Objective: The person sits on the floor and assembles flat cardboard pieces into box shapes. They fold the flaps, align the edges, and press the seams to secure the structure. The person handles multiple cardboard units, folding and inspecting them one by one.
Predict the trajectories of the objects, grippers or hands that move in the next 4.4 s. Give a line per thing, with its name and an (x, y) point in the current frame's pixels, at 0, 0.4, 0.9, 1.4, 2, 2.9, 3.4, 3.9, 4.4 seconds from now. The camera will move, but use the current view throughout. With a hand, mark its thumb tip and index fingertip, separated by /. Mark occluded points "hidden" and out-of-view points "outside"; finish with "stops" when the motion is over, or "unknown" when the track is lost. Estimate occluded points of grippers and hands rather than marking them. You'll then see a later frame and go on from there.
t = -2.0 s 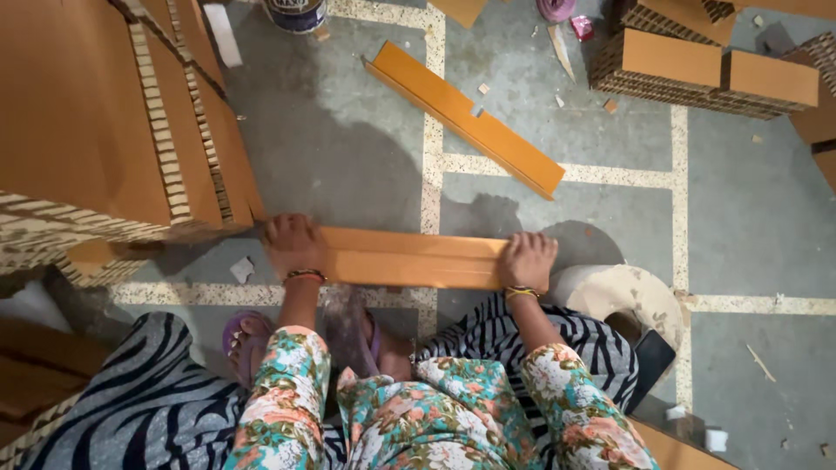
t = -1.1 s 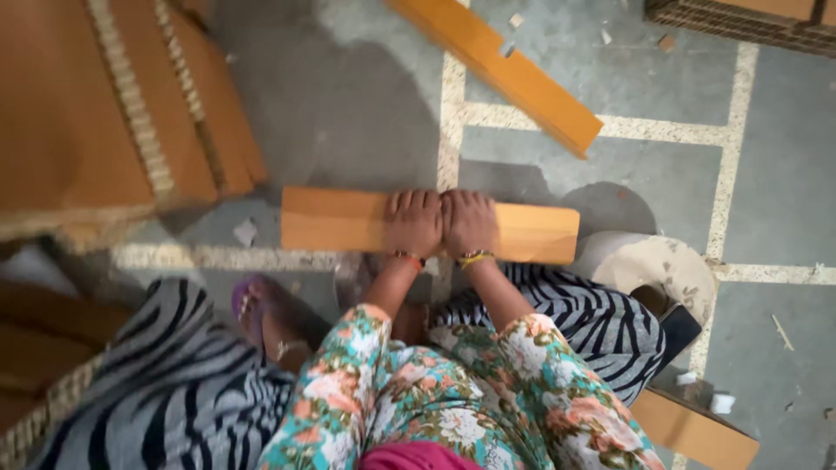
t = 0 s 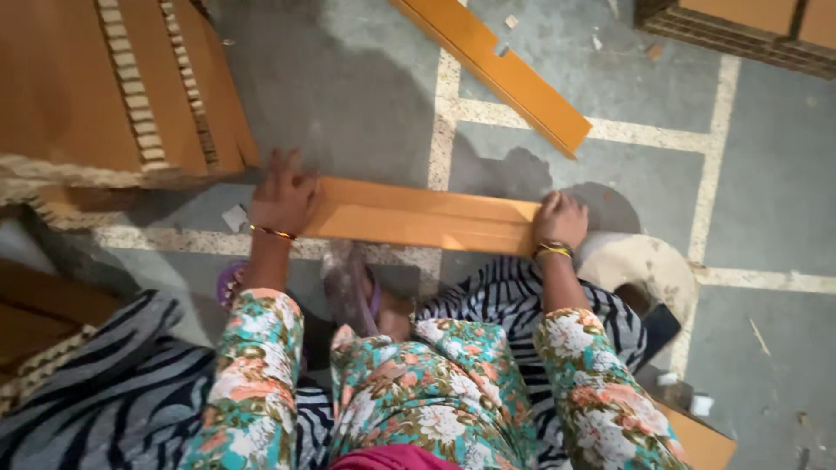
left hand: (312, 182)/(307, 175) (433, 218)/(427, 191) (436, 207)/(428, 185) (306, 175)/(300, 175) (299, 166)/(295, 170) (425, 195)/(418, 183) (402, 189)/(394, 183) (299, 164)/(294, 174) (308, 160)/(301, 164)
right hand: (553, 193)/(549, 203) (432, 212)/(436, 196) (434, 198)/(436, 184) (527, 200)/(532, 202) (544, 199)/(544, 204) (422, 192)/(425, 183) (435, 203)/(439, 204) (553, 199)/(552, 205) (550, 194)/(552, 198)

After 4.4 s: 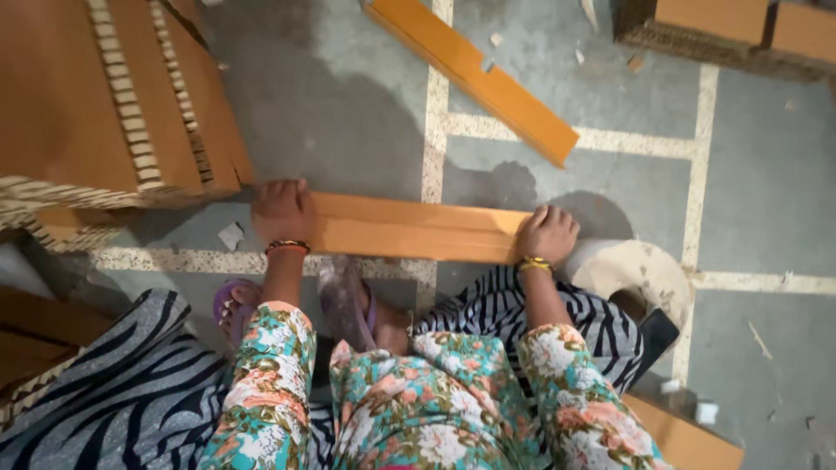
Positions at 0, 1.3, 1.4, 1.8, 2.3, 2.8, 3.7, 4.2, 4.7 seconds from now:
folded orange cardboard strip: (414, 230) (407, 229) (410, 227) (412, 221) (402, 212) (408, 220) (400, 231) (408, 220) (421, 224)
left hand: (303, 183)/(296, 187) (351, 198)/(343, 199) (312, 187)/(304, 191) (301, 171)/(294, 178) (303, 177)/(294, 178) (415, 199)/(405, 197) (288, 197)/(283, 207) (331, 193)/(322, 186) (426, 245)/(437, 197)
right hand: (542, 204)/(544, 208) (491, 204)/(498, 203) (529, 205)/(534, 205) (540, 198)/(541, 206) (511, 194)/(516, 191) (415, 198)/(417, 194) (532, 199)/(535, 202) (533, 191)/(539, 195) (544, 214)/(554, 209)

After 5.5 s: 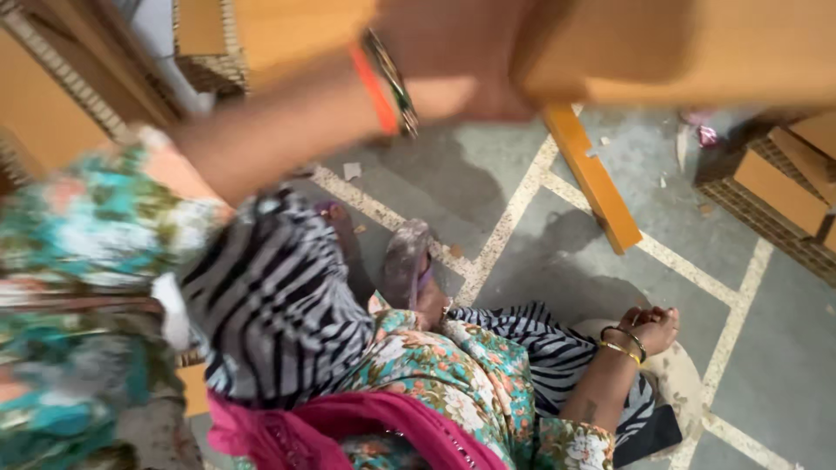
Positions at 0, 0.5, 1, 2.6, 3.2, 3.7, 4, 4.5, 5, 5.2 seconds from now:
folded orange cardboard strip: (329, 218) outside outside hidden hidden hidden hidden hidden hidden hidden
right hand: (676, 312)/(663, 315) (673, 298)/(663, 305) (645, 307)/(637, 311) (610, 291)/(593, 295) (629, 313)/(646, 298) (583, 305)/(592, 304) (574, 297)/(580, 291) (559, 289)/(566, 281) (533, 280)/(534, 274) (531, 266)/(527, 264)

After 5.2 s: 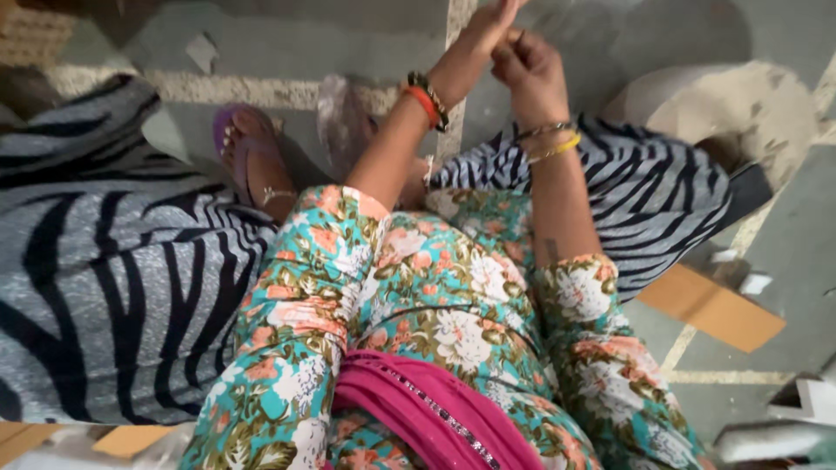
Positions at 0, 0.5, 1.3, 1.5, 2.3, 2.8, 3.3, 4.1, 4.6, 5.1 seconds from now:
notched orange cardboard channel: outside outside outside outside outside outside outside outside (632, 65) (812, 16)
left hand: (504, 3)/(525, 11) outside/(478, 11) (485, 10)/(509, 26) (461, 4)/(492, 10) outside outside outside (592, 19)/outside (691, 143)/outside (675, 122)/outside
right hand: (497, 43)/(491, 40) (506, 23)/(495, 26) (490, 43)/(495, 40) (499, 38)/(500, 40) (475, 57)/(471, 56) (444, 64)/(442, 41) outside (612, 22)/outside (729, 160)/outside (694, 155)/outside

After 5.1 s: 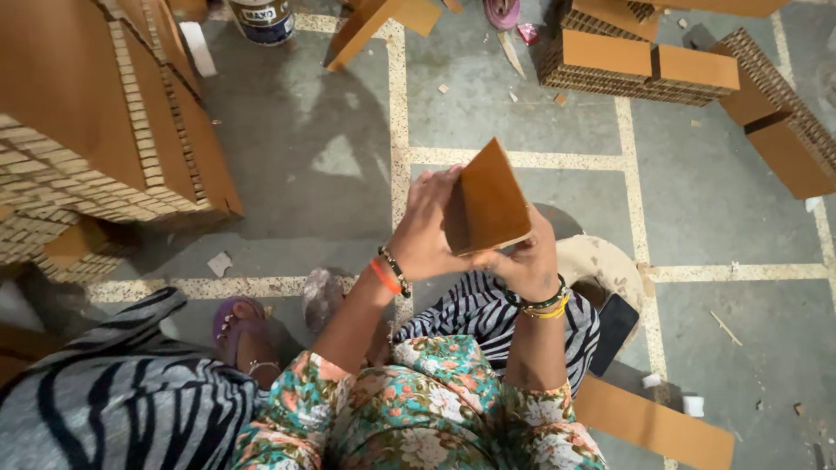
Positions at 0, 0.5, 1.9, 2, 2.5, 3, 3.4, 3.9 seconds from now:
notched orange cardboard channel: (483, 209) (469, 217) (461, 209) (456, 210) (472, 217) (482, 214) (462, 216) (437, 218)
left hand: (487, 261)/(455, 166) (473, 289)/(452, 157) (464, 265)/(446, 150) (461, 267)/(444, 150) (474, 265)/(456, 157) (493, 236)/(462, 179) (461, 273)/(427, 165) (452, 256)/(406, 154)
right hand: (474, 266)/(493, 184) (470, 271)/(499, 193) (472, 249)/(481, 220) (467, 251)/(479, 221) (475, 256)/(490, 209) (497, 222)/(502, 223) (466, 260)/(465, 253) (451, 260)/(445, 254)

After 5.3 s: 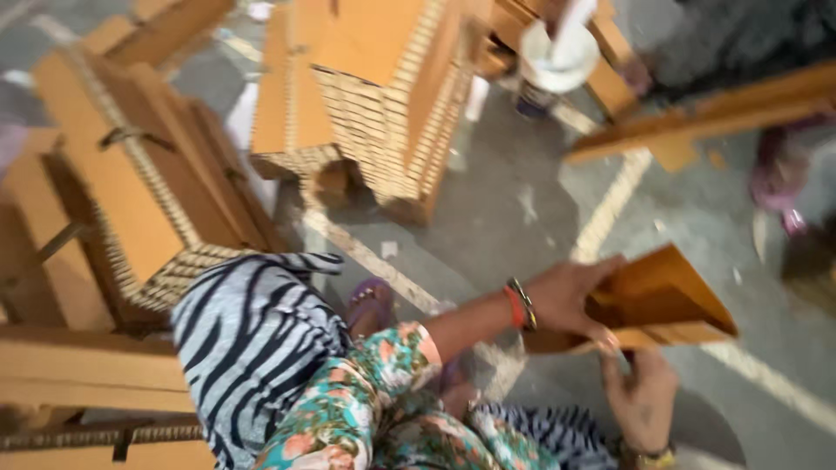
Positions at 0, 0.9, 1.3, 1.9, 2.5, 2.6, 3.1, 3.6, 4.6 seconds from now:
notched orange cardboard channel: (627, 311) (553, 294) (597, 300) (620, 328) (620, 345) (614, 347) (592, 317) (620, 331) (582, 343)
left hand: (612, 346)/(623, 256) (540, 340)/(548, 260) (578, 340)/(573, 278) (585, 372)/(591, 279) (567, 368)/(584, 306) (572, 363)/(582, 312) (558, 356)/(564, 298) (545, 372)/(571, 307) (558, 357)/(564, 325)
right hand: (601, 347)/(616, 343) (533, 334)/(538, 324) (556, 334)/(563, 329) (578, 371)/(594, 357) (561, 374)/(572, 364) (565, 368)/(575, 360) (558, 367)/(568, 357) (545, 371)/(554, 361) (552, 361)/(558, 352)

